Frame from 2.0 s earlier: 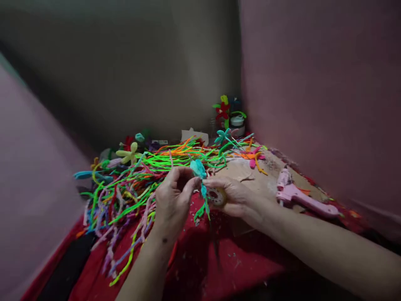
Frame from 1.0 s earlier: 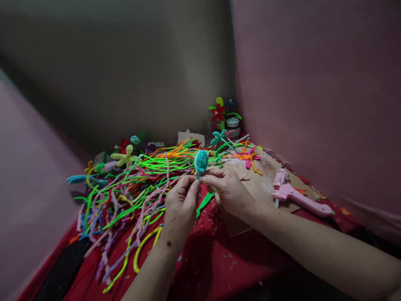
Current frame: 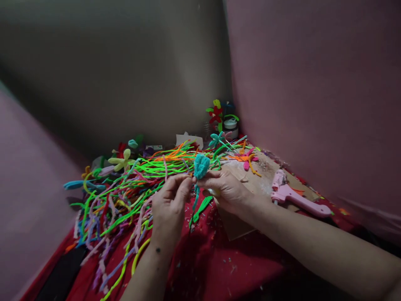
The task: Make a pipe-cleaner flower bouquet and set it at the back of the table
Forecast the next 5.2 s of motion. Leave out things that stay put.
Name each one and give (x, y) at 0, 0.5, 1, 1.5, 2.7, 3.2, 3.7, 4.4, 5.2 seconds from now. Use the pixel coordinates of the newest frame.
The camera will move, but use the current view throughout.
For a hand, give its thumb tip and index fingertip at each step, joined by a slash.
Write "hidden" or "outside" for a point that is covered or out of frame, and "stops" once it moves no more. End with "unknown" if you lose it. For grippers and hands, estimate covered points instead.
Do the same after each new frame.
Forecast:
teal pipe-cleaner flower on a stem: (200, 170) (196, 178) (195, 179) (195, 184) (202, 171) (200, 171) (188, 180) (201, 167) (202, 167)
left hand: (193, 180)/(193, 180) (196, 186)/(193, 182) (192, 186)/(192, 181) (192, 191)/(189, 188) (198, 189)/(201, 194) (196, 188)/(191, 175) unknown
right hand: (197, 185)/(194, 179) (194, 194)/(186, 187) (193, 195)/(185, 187) (192, 199)/(185, 192) (195, 184)/(193, 180) (197, 182)/(195, 181) (189, 193)/(185, 192) (196, 179)/(193, 174) (197, 182)/(197, 178)

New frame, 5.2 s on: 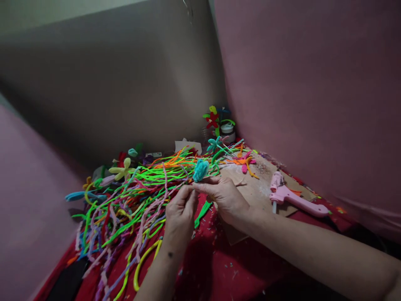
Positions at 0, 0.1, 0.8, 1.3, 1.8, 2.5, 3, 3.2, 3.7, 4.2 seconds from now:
left hand: (199, 191)/(201, 196) (199, 189)/(199, 198) (200, 195)/(200, 192) (197, 189)/(200, 198) (200, 196)/(197, 188) (194, 193)/(196, 191) (197, 191)/(197, 194) (198, 197)/(200, 191) (195, 193)/(198, 193) (198, 193)/(197, 199)
right hand: (195, 188)/(195, 184) (194, 188)/(195, 187) (197, 187)/(196, 182) (193, 188)/(191, 186) (197, 187)/(196, 181) (193, 190)/(190, 190) (194, 191)/(190, 188) (195, 189)/(191, 186) (195, 191)/(190, 197) (196, 192)/(194, 190)

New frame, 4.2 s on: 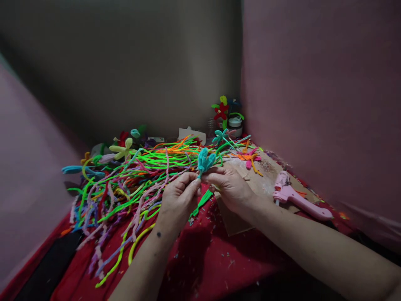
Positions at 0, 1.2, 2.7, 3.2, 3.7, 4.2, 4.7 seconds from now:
teal pipe-cleaner flower on a stem: (204, 164) (205, 163) (195, 193) (196, 195) (196, 202) stops
left hand: (204, 180)/(202, 187) (203, 179)/(202, 191) (204, 208)/(200, 190) (210, 211)/(199, 161) (220, 201)/(204, 206) (216, 197)/(206, 209) (218, 198)/(214, 204)
right hand: (203, 179)/(201, 176) (202, 180)/(201, 175) (195, 210)/(191, 213) (193, 211)/(193, 211) (196, 203)/(196, 216) (193, 202)/(182, 198) (195, 202)/(190, 203)

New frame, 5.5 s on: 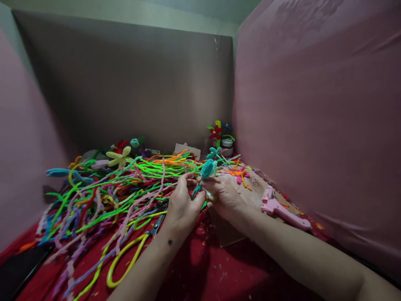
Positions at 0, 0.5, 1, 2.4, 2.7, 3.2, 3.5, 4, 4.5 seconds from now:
left hand: (202, 189)/(194, 175) (199, 191)/(202, 194) (202, 184)/(201, 191) (199, 184)/(201, 192) (202, 190)/(200, 199) (198, 191)/(201, 194) (202, 188)/(202, 193) (202, 186)/(199, 197) (199, 192)/(201, 191)

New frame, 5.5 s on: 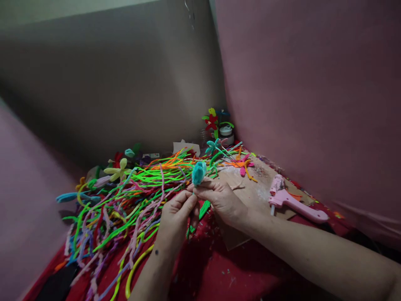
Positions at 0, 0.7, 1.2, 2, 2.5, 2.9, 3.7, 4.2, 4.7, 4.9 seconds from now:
teal pipe-cleaner flower on a stem: (199, 176) (185, 202) (184, 206) (180, 212) hidden hidden (204, 172) (199, 176) (194, 177) (194, 179)
left hand: (199, 195)/(196, 207) (187, 216)/(185, 209) (188, 215)/(186, 194) (201, 208)/(194, 201) (185, 202)/(202, 208) (188, 199)/(198, 218) (201, 195)/(194, 185) (197, 195)/(198, 200) (195, 197)/(193, 198) (195, 200)/(194, 202)
right hand: (194, 189)/(188, 191) (184, 216)/(173, 220) (183, 223)/(181, 234) (187, 221)/(188, 228) (184, 223)/(181, 230) (186, 218)/(185, 228) (200, 183)/(193, 182) (194, 191)/(189, 192) (193, 195)/(187, 195) (193, 197)/(192, 201)

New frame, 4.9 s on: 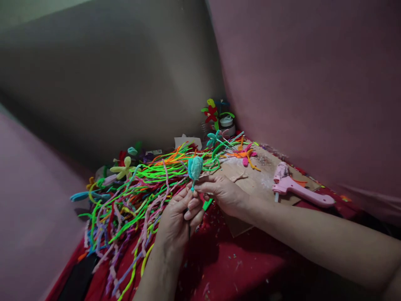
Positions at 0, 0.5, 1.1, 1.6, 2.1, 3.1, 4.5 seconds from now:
teal pipe-cleaner flower on a stem: (195, 171) (198, 173) (186, 162) (188, 169) (189, 172) (194, 172) (195, 173)
left hand: (197, 192)/(196, 193) (199, 197)/(201, 197) (191, 183)/(191, 189) (193, 191)/(193, 192) (192, 194)/(194, 199) (196, 201)/(195, 193) (196, 194)/(199, 204)
right hand: (195, 188)/(194, 192) (195, 187)/(192, 188) (187, 182)/(184, 183) (189, 188)/(184, 186) (189, 191)/(185, 190) (190, 188)/(189, 188) (190, 190)/(189, 188)

